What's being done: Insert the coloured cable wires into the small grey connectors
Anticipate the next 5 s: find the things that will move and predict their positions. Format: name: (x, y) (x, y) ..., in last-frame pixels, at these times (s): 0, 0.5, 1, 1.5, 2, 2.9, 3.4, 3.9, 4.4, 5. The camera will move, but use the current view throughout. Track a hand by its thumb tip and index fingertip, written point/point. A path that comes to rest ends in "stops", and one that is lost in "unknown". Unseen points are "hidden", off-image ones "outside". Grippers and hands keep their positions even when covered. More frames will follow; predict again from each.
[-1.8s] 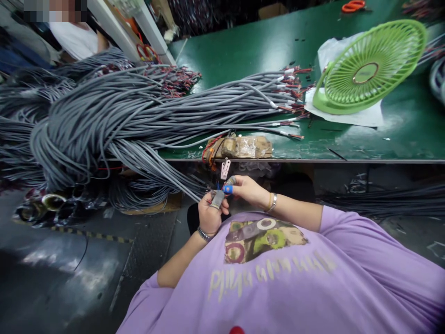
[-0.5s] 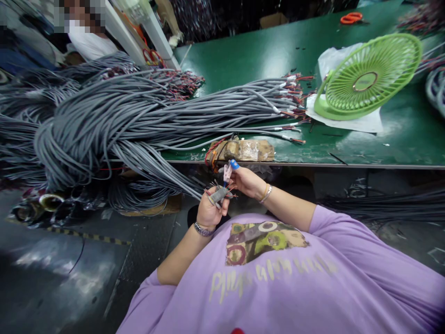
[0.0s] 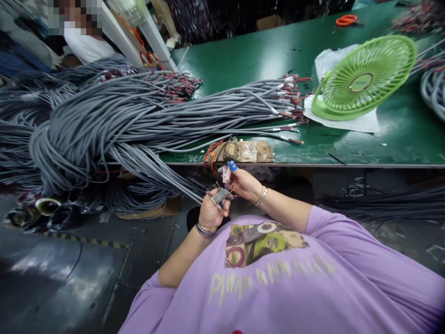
right hand: (230, 159)/(221, 172) (227, 165)/(225, 174) (226, 164)/(222, 173) (227, 162)/(223, 171) (230, 165)/(223, 176) (229, 187)/(234, 189) (231, 164)/(232, 177) (231, 159)/(223, 172) (229, 163)/(224, 174) (231, 159)/(223, 172)

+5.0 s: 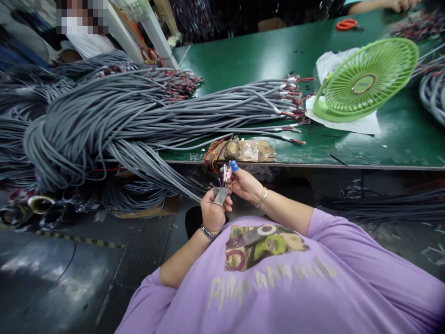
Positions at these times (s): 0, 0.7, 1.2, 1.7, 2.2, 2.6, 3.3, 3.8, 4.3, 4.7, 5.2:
left hand: (225, 189)/(227, 194) (222, 191)/(222, 192) (223, 192)/(223, 192) (224, 191)/(224, 193) (224, 191)/(224, 193) (223, 194)/(222, 194) (228, 198)/(228, 206) (223, 192)/(225, 193) (226, 191)/(228, 194) (221, 196)/(222, 197) (223, 196)/(225, 202)
right hand: (232, 157)/(224, 170) (233, 159)/(224, 173) (230, 157)/(224, 169) (231, 157)/(223, 169) (230, 157)/(223, 169) (236, 159)/(226, 173) (226, 191)/(229, 192) (231, 162)/(226, 175) (233, 158)/(223, 171) (231, 195)/(231, 192) (226, 191)/(227, 192)

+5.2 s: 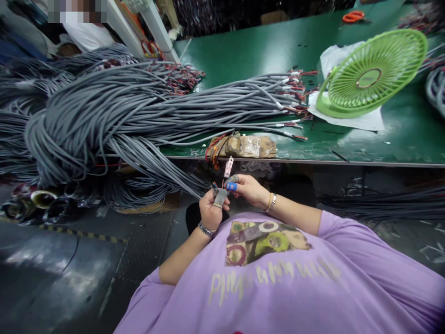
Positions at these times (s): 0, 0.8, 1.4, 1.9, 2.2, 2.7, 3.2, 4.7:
left hand: (223, 192)/(226, 197) (219, 187)/(221, 190) (223, 182)/(224, 186) (223, 187)/(224, 189) (218, 185)/(220, 188) (220, 180)/(221, 185) (224, 183)/(224, 187) (223, 184)/(221, 184)
right hand: (227, 187)/(228, 187) (235, 155)/(227, 170) (228, 156)/(224, 166) (237, 152)/(227, 168) (231, 158)/(228, 166) (231, 155)/(222, 166) stops

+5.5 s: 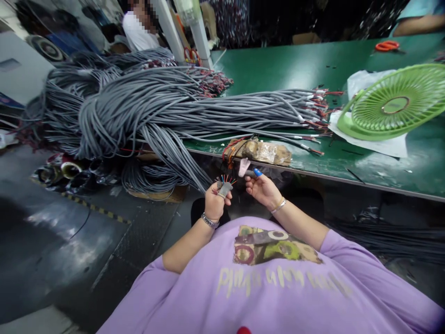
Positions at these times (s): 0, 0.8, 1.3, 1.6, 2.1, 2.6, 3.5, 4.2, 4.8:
grey cable with coloured wires: (204, 191) (206, 205) (210, 206) (216, 213) (237, 202) hidden hidden hidden hidden
grey cable with coloured wires: hidden hidden hidden hidden hidden (215, 199) (207, 198) (211, 200) (208, 192)
left hand: (229, 184)/(229, 189) (226, 196)/(229, 186) (232, 205)/(237, 193) (242, 213)/(250, 199) (216, 204)/(225, 194) (247, 202)/(251, 183) (235, 193)/(235, 197) (241, 195)/(239, 200) (233, 189)/(233, 195)
right hand: (254, 168)/(250, 175) (255, 182)/(253, 183) (241, 206)/(240, 202) (233, 224)/(234, 217) (258, 203)/(260, 197) (229, 207)/(228, 208) (241, 191)/(241, 191) (238, 192)/(242, 193) (239, 197)/(244, 197)

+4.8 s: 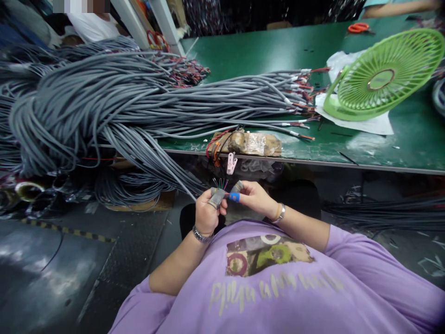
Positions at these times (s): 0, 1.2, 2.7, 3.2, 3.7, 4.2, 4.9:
grey cable with coloured wires: (194, 198) (197, 189) stops
left hand: (222, 190)/(224, 197) (230, 183)/(231, 190) (229, 184)/(231, 193) (229, 183)/(232, 191) (229, 182)/(233, 190) (227, 185)/(229, 194) (227, 182)/(229, 190)
right hand: (230, 199)/(236, 198) (235, 151)/(227, 163) (237, 149)/(226, 163) (234, 156)/(228, 165) (234, 149)/(227, 162) stops

